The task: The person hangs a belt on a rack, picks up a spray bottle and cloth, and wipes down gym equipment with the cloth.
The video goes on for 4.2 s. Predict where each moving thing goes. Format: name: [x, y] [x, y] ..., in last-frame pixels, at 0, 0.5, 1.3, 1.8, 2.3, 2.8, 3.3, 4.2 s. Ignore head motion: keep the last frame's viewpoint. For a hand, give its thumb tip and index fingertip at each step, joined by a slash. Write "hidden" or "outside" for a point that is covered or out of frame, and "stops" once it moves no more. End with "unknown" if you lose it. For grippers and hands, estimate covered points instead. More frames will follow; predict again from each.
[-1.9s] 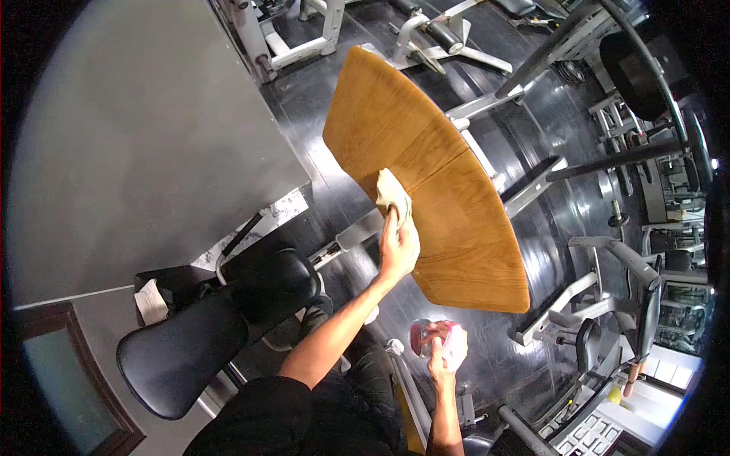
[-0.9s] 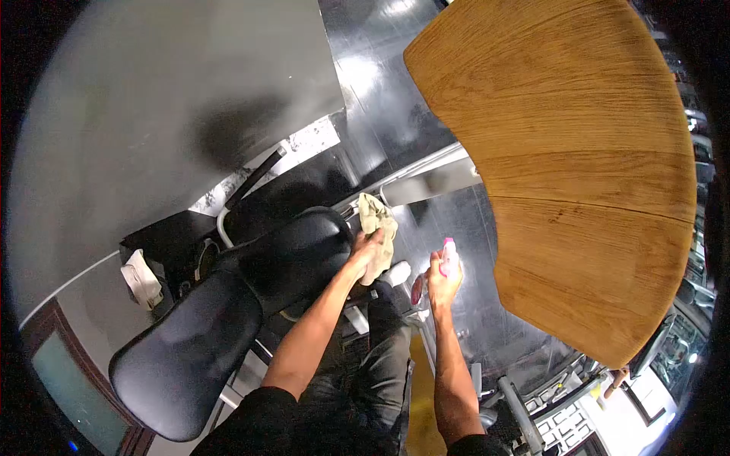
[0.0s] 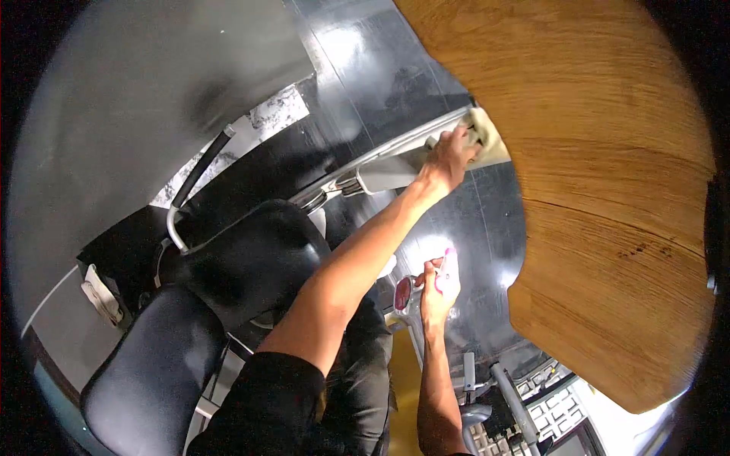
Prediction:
beige cloth: [484, 137] [385, 173] [366, 192] [480, 144] [397, 241] [594, 418] hidden hidden
pink-topped spray bottle: [424, 283] [420, 291] [426, 295] [439, 300] [449, 343] outside outside hidden
left hand: [476, 149]/[472, 130] [407, 174]/[401, 170] [384, 191]/[383, 195] [495, 167]/[490, 159] [398, 248]/[400, 228] outside/[569, 444] outside unknown
right hand: [428, 264]/[433, 260] [426, 268]/[429, 269] [441, 273]/[443, 270] [452, 278]/[452, 279] [457, 324]/[457, 321] outside unknown

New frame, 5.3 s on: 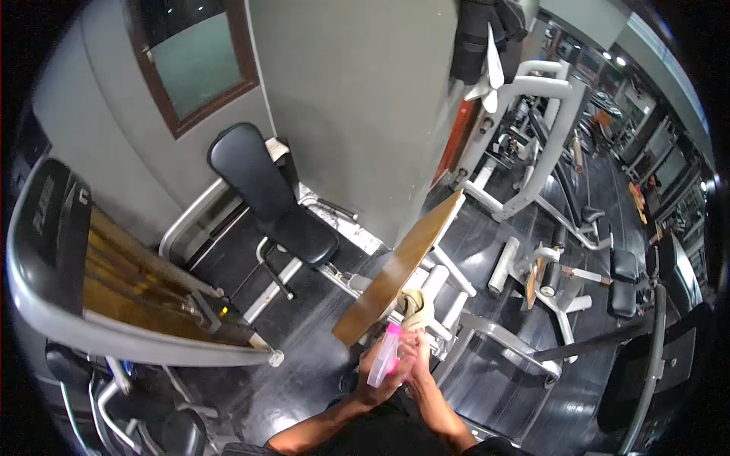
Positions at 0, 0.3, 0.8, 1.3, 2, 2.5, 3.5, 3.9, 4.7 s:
beige cloth: [415, 310] [421, 355] [471, 383] [430, 354] [385, 319] [392, 314] [413, 288] [413, 288] [399, 314]
pink-topped spray bottle: [384, 355] [386, 383] [372, 396] [385, 385] [376, 387] [390, 384] [395, 375] [409, 368] [411, 372]
left hand: [414, 358]/[408, 348] [404, 383]/[403, 379] [386, 388]/[379, 393] [400, 378]/[393, 380] [380, 375]/[376, 375] [396, 378]/[390, 361] [398, 370]/[388, 353] [416, 363]/[395, 342] [412, 364]/[399, 360]
right hand: [415, 328]/[399, 321] [433, 356]/[425, 343] [484, 382]/[481, 367] [445, 343]/[428, 340] [384, 336]/[385, 321] [386, 321]/[395, 305] [403, 296]/[411, 291] [408, 292]/[415, 288] [393, 313]/[397, 303]

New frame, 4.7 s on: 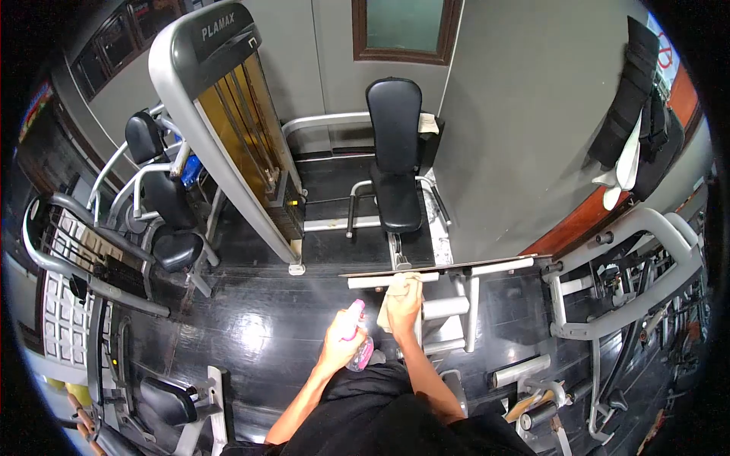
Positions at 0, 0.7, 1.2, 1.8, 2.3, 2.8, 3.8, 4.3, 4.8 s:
beige cloth: [398, 292] [411, 290] [436, 284] [408, 289] [437, 272] [403, 263] [496, 251] [510, 250] [521, 253]
pink-topped spray bottle: [357, 334] [381, 309] [367, 314] [372, 327] [379, 323] [360, 328] [369, 327] [391, 303] [401, 304]
left hand: [364, 330]/[359, 316] [387, 303]/[374, 281] [376, 313]/[370, 287] [384, 326]/[384, 316] [392, 325]/[391, 317] [369, 324]/[368, 319] [380, 327]/[380, 321] [403, 315]/[403, 307] [410, 317]/[410, 309]
right hand: [395, 287]/[404, 283] [409, 295]/[410, 286] [428, 289]/[443, 281] [412, 288]/[431, 277] [430, 287]/[435, 270] [406, 279]/[401, 268] [497, 267]/[500, 247] [509, 262]/[512, 248] [524, 261]/[525, 248]

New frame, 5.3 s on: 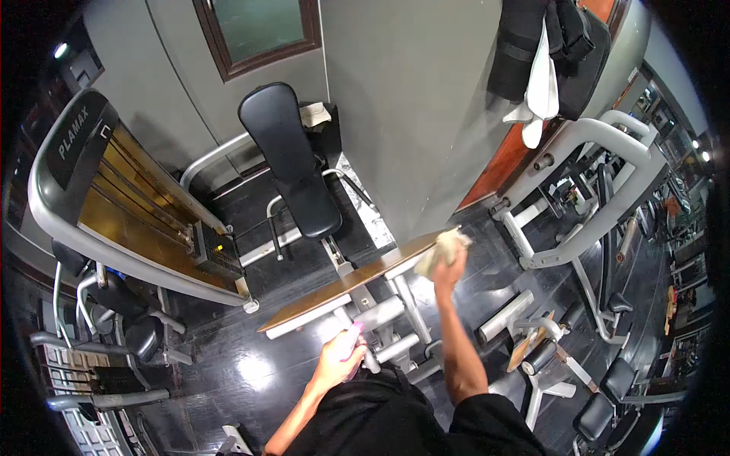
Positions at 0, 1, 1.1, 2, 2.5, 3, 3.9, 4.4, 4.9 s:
beige cloth: [443, 251] [447, 256] [459, 239] [432, 268] [407, 278] [389, 299] [391, 320] [384, 312] [376, 308]
pink-topped spray bottle: [350, 343] [354, 351] [354, 352] [343, 353] [348, 352] [337, 357] [337, 365] [347, 372] [331, 356]
left hand: [364, 349]/[361, 340] [366, 349]/[362, 338] [364, 348]/[360, 339] [354, 348]/[350, 342] [359, 349]/[356, 343] [351, 359]/[348, 353] [350, 366]/[348, 361] [359, 378]/[357, 370] [345, 354]/[341, 351]
right hand: [443, 253]/[452, 241] [449, 259]/[454, 243] [450, 250]/[457, 237] [434, 266]/[441, 252] [409, 286]/[411, 271] [394, 308]/[388, 293] [397, 323]/[398, 312] [388, 329]/[387, 317] [368, 307]/[361, 301]

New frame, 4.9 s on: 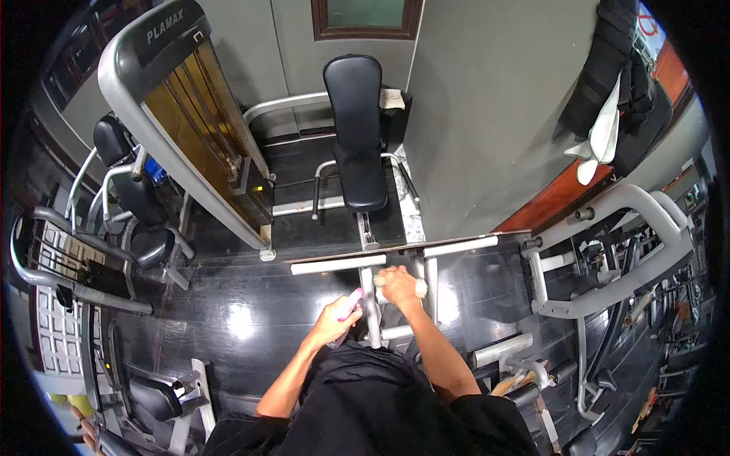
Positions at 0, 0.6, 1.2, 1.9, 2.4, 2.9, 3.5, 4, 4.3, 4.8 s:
beige cloth: [399, 285] [383, 279] [375, 298] [374, 336] [378, 285] [388, 338] [409, 329] [416, 323] [437, 334] [441, 274]
pink-topped spray bottle: [347, 310] [334, 315] [325, 318] [305, 324] [300, 329] [307, 338] [342, 331] [353, 335] [355, 330] [367, 326]
left hand: [362, 312]/[359, 308] [348, 316]/[345, 311] [339, 320]/[337, 314] [317, 327]/[317, 322] [309, 338]/[309, 334] [316, 349]/[317, 344] [354, 341]/[354, 334] [365, 341]/[364, 337] [368, 336]/[366, 330] [378, 334]/[377, 329]
right hand: [392, 281]/[388, 273] [384, 291]/[380, 280] [373, 320]/[363, 307] [374, 354]/[372, 333] [367, 309]/[368, 286] [392, 342]/[403, 328] [415, 337]/[414, 320] [417, 341]/[418, 327] [441, 338]/[453, 328] [434, 287]/[439, 272]

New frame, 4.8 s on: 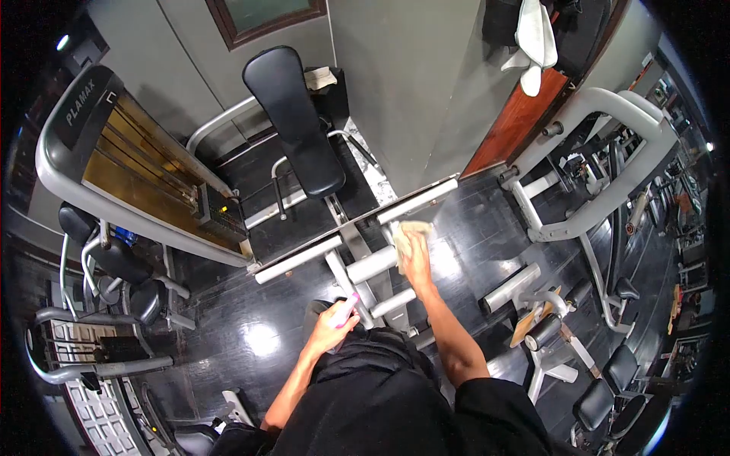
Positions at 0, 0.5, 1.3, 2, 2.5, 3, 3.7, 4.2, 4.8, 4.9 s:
beige cloth: [408, 236] [408, 252] [424, 278] [422, 271] [356, 267] [333, 293] [336, 278] [332, 292] [364, 317] [380, 332]
pink-topped spray bottle: [344, 312] [333, 316] [337, 315] [324, 319] [305, 319] [270, 314] [242, 330] [249, 329] [246, 324] [247, 324]
left hand: [358, 317]/[356, 312] [348, 315]/[346, 312] [350, 317]/[348, 314] [338, 320]/[334, 315] [320, 317]/[318, 313] [279, 323]/[279, 318] [247, 342]/[249, 336] [251, 341]/[254, 336] [247, 334]/[249, 328] [247, 335]/[250, 328]
right hand: [406, 251]/[405, 234] [408, 268]/[401, 252] [430, 272]/[436, 263] [424, 275]/[426, 259] [371, 285]/[355, 275] [338, 294]/[343, 280] [354, 288]/[350, 274] [345, 299]/[345, 291] [377, 327]/[382, 316] [386, 348]/[401, 342]

